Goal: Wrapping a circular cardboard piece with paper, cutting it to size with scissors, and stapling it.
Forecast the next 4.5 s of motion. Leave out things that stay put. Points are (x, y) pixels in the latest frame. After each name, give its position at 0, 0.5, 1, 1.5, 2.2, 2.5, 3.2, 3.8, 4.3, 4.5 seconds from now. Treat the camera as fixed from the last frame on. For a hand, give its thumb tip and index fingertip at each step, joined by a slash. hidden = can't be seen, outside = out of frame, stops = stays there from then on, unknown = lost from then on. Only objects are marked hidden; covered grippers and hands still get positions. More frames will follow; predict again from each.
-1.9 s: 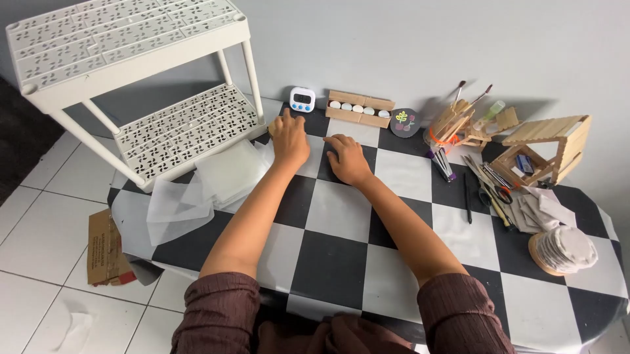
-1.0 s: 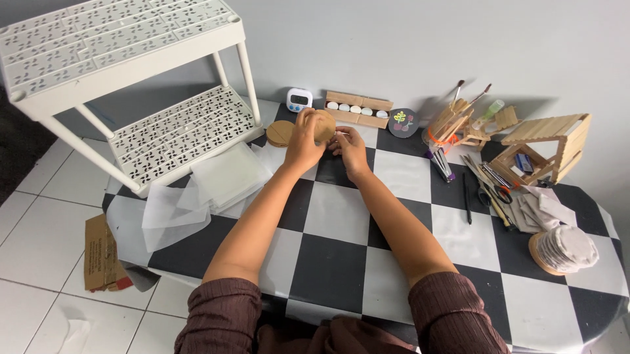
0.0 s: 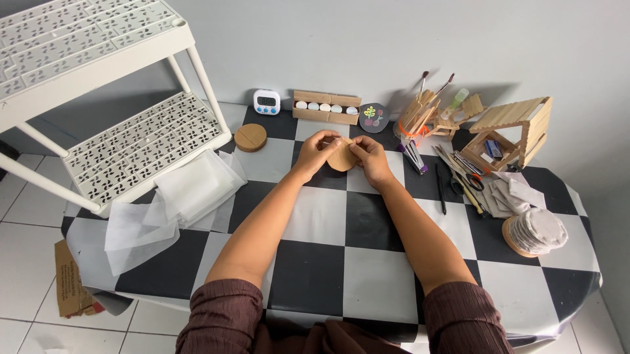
round brown cardboard disc: (342, 155) (338, 149) (345, 134) (343, 145) (340, 146) (338, 149) (356, 153) (406, 152) stops
white square paper sheet: (193, 184) (193, 184) (193, 184) (193, 184) (193, 184) (193, 184) (193, 184) (193, 184) (292, 141) (293, 136)
left hand: (342, 139)/(339, 134) (333, 136)/(333, 136) (335, 144)/(332, 138) (329, 144)/(328, 142) (324, 142)/(328, 133) (325, 138)/(327, 130) (321, 127)/(329, 124) (287, 142)/(292, 137) stops
right hand: (349, 146)/(349, 146) (348, 145)/(350, 145) (355, 146)/(357, 140) (354, 145)/(358, 141) (354, 147)/(356, 140) (352, 151)/(354, 147) (362, 149)/(359, 148) (309, 140)/(310, 140) (306, 138)/(308, 139) (310, 132)/(310, 131)

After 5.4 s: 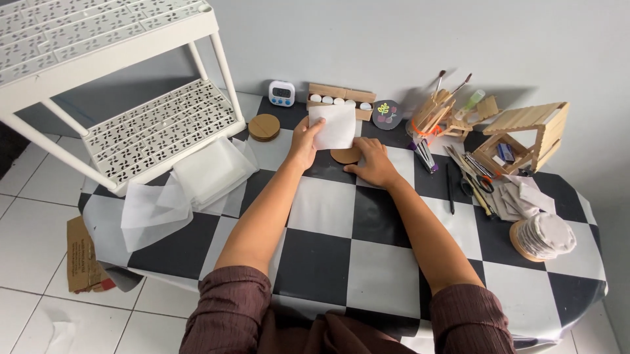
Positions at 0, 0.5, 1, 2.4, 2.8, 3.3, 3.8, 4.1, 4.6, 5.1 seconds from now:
round brown cardboard disc: (345, 154) (373, 134) (346, 140) (350, 141) (350, 142) (350, 143) (350, 142) (348, 139) (335, 129) (333, 130)
white square paper sheet: (333, 127) (322, 126) (338, 137) (351, 139) (352, 141) (352, 142) (351, 141) (348, 138) (334, 128) (332, 130)
black-handled scissors: (470, 176) (470, 176) (470, 176) (470, 176) (470, 176) (470, 176) (470, 176) (470, 176) (460, 169) (464, 143)
left hand: (328, 117)/(322, 111) (316, 114)/(303, 110) (351, 140)/(345, 133) (346, 146)/(342, 143) (347, 151)/(343, 132) (349, 149)/(344, 133) (348, 147)/(343, 136) (347, 146)/(338, 129) (335, 136)/(323, 120) (335, 138)/(324, 121)
right hand: (345, 169)/(350, 146) (390, 128)/(381, 133) (357, 140)/(357, 145) (362, 138)/(369, 130) (361, 141)/(367, 135) (361, 142)/(366, 138) (361, 140)/(366, 141) (397, 135)/(399, 131) (461, 167)/(465, 164) (465, 153)/(465, 153)

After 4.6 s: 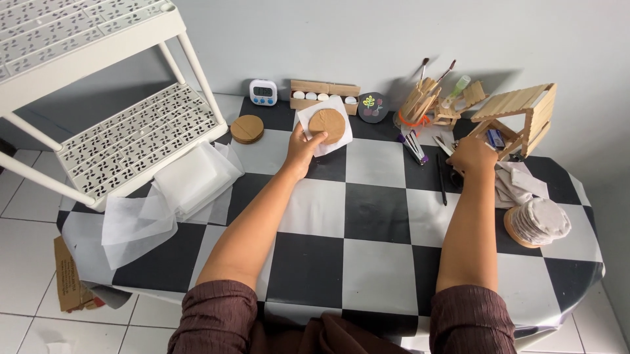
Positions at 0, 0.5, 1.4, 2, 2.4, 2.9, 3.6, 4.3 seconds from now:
round brown cardboard disc: (327, 126) (325, 127) (340, 129) (347, 133) (348, 135) (345, 137) (324, 122) (306, 114)
white square paper sheet: (326, 125) (324, 127) (340, 129) (348, 131) (349, 133) (347, 134) (323, 122) (306, 114)
black-handled scissors: (454, 163) (457, 137) (380, 172) (380, 172) (380, 172) (380, 172) (374, 164) (373, 147)
left hand: (327, 134)/(315, 117) (328, 136)/(316, 118) (345, 139)/(334, 127) (339, 140)/(335, 133) (338, 145)/(334, 138) (343, 140)/(338, 128) (320, 123)/(307, 112) (303, 115)/(287, 109)
right hand: (455, 161)/(459, 158) (458, 147)/(459, 147) (351, 140)/(354, 130) (356, 139)/(358, 127) (356, 138)/(359, 125) (352, 137)/(356, 128) (386, 179)/(382, 161) (372, 164)/(369, 143)

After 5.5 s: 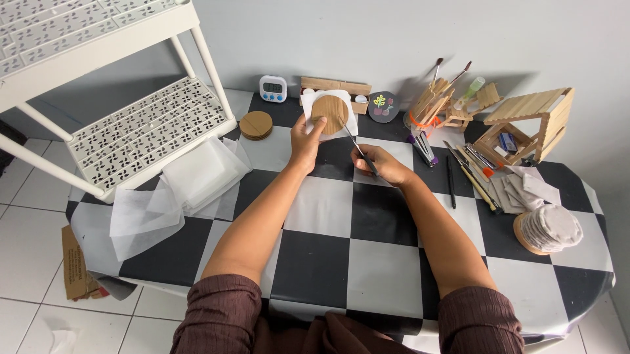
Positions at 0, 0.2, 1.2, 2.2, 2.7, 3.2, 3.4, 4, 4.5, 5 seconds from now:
left hand: (327, 115)/(315, 106) (326, 114)/(314, 105) (337, 117)/(333, 123) (338, 120)/(324, 112) stops

